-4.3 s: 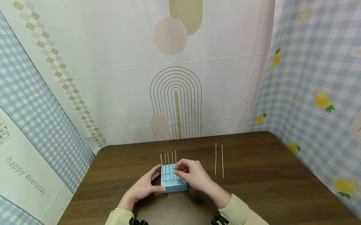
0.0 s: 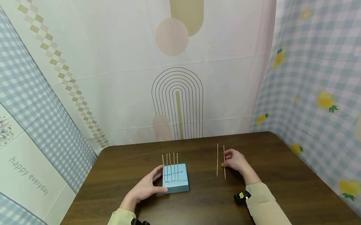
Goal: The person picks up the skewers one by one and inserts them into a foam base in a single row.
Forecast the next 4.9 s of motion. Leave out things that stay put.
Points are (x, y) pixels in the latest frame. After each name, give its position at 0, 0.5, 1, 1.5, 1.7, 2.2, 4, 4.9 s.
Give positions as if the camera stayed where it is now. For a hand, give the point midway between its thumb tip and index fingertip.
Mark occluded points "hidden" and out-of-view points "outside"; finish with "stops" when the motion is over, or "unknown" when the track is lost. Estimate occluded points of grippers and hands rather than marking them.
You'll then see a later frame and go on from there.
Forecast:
thin wooden skewer: (225, 162) (224, 162) (224, 162) (226, 160) (226, 159) (221, 157) (192, 155) (186, 160)
right hand: (224, 160) (225, 160) (226, 159) (227, 156) (227, 155) (221, 151) (192, 157) (186, 162)

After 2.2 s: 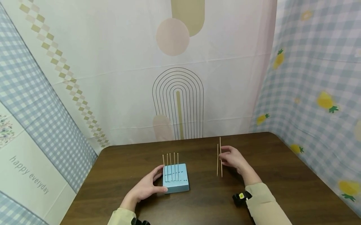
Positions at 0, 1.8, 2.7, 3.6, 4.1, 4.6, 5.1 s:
thin wooden skewer: (221, 157) (192, 155) (186, 160) (184, 162) (183, 164) (182, 166) (181, 167)
right hand: (221, 152) (192, 157) (186, 162) (184, 165) (183, 167) (182, 169) (182, 170)

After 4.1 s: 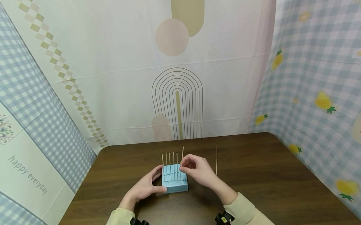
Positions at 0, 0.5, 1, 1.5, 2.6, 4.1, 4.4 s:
right hand: (182, 167) (181, 169) (181, 170) (181, 171) (180, 171) (185, 168) (192, 164)

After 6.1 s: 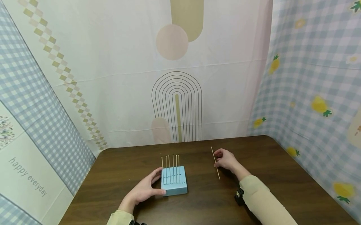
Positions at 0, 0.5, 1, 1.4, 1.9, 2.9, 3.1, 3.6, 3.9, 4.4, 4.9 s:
thin wooden skewer: (215, 163) (216, 164) (218, 163) (217, 161) (214, 159) (199, 159) (195, 160) (193, 160) (192, 160) (189, 163) (186, 165)
right hand: (216, 160) (216, 161) (218, 158) (216, 155) (215, 152) (200, 156) (195, 158) (193, 159) (192, 159) (189, 163) (187, 167)

